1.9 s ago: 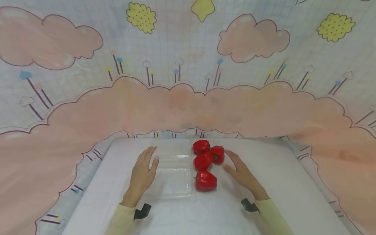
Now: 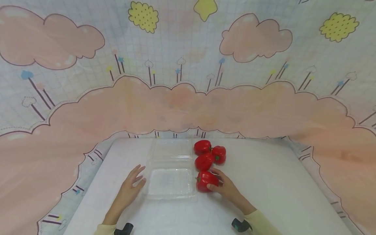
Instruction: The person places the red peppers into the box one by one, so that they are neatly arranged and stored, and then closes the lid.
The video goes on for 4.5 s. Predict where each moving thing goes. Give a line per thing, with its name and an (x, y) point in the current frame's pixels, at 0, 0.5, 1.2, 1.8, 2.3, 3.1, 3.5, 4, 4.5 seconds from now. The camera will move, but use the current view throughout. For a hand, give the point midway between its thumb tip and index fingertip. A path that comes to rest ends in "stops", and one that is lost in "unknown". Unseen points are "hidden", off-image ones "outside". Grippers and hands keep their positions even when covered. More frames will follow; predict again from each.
red bell pepper: (207, 181) (208, 182) (207, 183) (209, 183) (211, 180) (207, 175) (202, 173) (195, 171) (184, 171)
right hand: (204, 177) (203, 179) (203, 181) (206, 181) (208, 176) (204, 172) (200, 170) (192, 169) (182, 168)

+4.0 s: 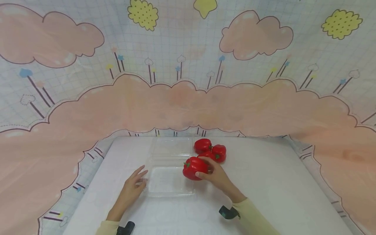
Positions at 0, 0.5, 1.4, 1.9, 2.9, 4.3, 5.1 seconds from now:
red bell pepper: (196, 168) (185, 168) (169, 170) (166, 170) (161, 171) stops
right hand: (193, 166) (183, 165) (167, 167) (162, 166) (158, 168) (160, 165) (166, 154)

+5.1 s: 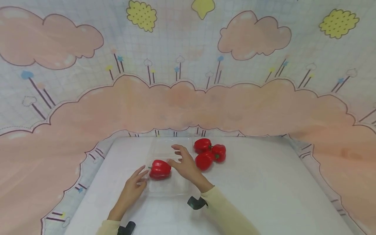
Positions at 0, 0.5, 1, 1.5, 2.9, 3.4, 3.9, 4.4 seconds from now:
right hand: (166, 153) (177, 150) (187, 151) (195, 155) (222, 149) (223, 150) (226, 151) (226, 153)

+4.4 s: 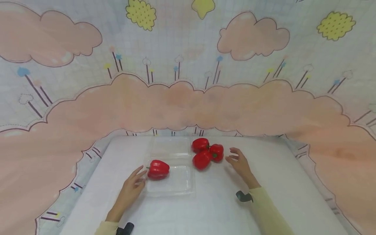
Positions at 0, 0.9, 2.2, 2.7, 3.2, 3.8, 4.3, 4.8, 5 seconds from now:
red bell pepper: (216, 153) (217, 152) (221, 151) (220, 150) (220, 146) (218, 144) (214, 145) (207, 148) (205, 149)
right hand: (224, 153) (215, 152) (218, 151) (218, 149) (218, 147) (217, 144) (213, 144) (207, 146) (205, 147)

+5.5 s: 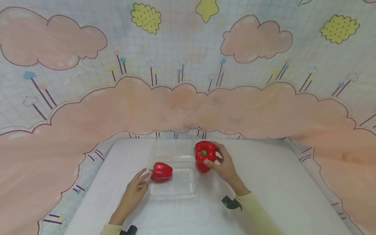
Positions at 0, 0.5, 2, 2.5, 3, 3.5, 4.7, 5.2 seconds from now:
red bell pepper: (206, 153) (200, 156) (183, 163) (182, 165) (182, 166) (183, 167) stops
right hand: (203, 151) (196, 154) (176, 161) (175, 163) (174, 164) (175, 166) stops

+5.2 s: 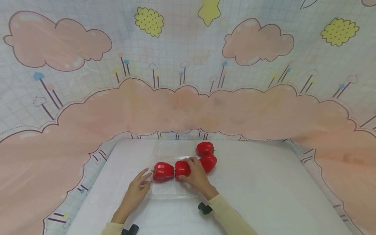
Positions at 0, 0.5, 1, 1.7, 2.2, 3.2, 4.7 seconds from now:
right hand: (178, 169) (179, 167) (183, 163) (197, 160) (204, 158) (207, 158) (205, 164)

